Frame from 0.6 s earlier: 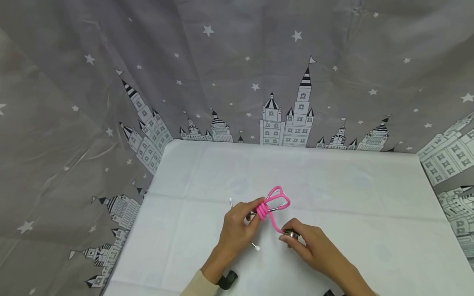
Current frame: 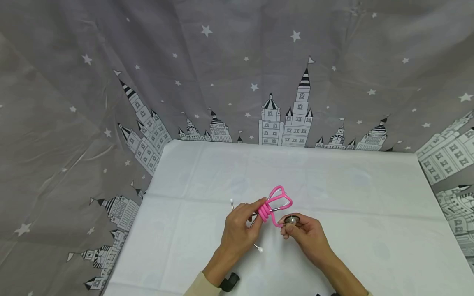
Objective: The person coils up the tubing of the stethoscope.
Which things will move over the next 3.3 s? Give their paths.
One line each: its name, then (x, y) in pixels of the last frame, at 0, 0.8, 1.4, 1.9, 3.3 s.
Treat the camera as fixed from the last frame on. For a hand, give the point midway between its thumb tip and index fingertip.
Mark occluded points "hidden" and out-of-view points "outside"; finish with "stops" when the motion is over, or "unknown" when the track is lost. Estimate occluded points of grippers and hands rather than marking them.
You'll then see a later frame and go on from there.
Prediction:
pink stethoscope: (265, 212) (270, 217) (271, 220) (273, 220) (281, 218)
left hand: (255, 206) (261, 211) (263, 214) stops
right hand: (273, 225) (275, 221) (276, 218) (280, 218) (296, 219)

